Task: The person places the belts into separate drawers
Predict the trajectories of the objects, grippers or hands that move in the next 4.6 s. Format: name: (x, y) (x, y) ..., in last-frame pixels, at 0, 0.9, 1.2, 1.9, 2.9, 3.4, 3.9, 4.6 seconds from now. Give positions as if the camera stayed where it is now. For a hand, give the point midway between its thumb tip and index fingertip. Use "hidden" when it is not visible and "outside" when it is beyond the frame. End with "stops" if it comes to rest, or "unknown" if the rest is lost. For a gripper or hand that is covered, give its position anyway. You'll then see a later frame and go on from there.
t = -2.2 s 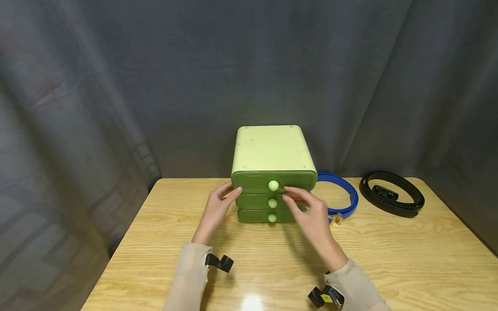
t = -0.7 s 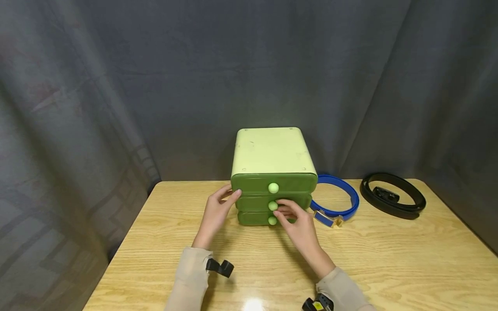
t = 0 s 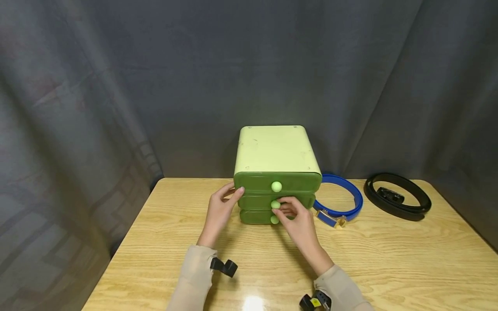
right hand: (277, 208) (278, 212) (278, 214) (277, 218) stops

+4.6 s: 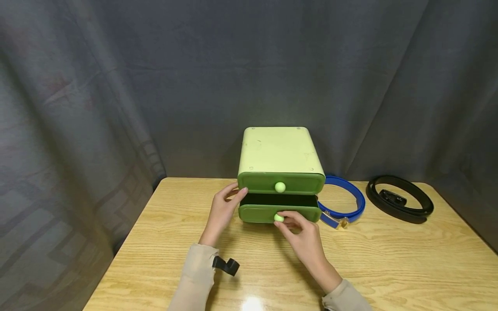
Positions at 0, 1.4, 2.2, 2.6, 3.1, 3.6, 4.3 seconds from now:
green drawer with round knob: (279, 210) (280, 215) (281, 219) (282, 220) (281, 223) (282, 227) (281, 229)
right hand: (279, 222) (280, 233) (283, 242) (282, 247) (282, 254) (282, 262) (282, 267)

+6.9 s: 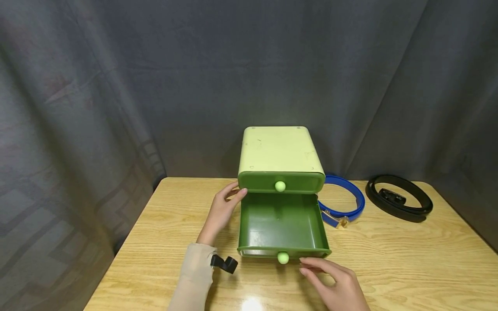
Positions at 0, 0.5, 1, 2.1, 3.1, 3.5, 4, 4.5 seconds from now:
right hand: (305, 272) (322, 272) (335, 269) (346, 239) (343, 215) (340, 212) (339, 210) (335, 211)

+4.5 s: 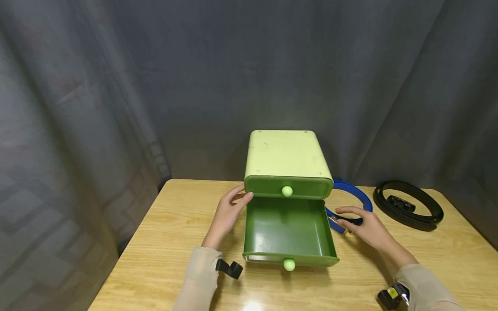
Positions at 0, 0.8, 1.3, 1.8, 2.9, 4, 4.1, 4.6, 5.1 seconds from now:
right hand: (342, 217) (342, 222) (341, 225) (339, 225) (340, 226) (342, 227) (343, 227) (342, 224) (346, 220)

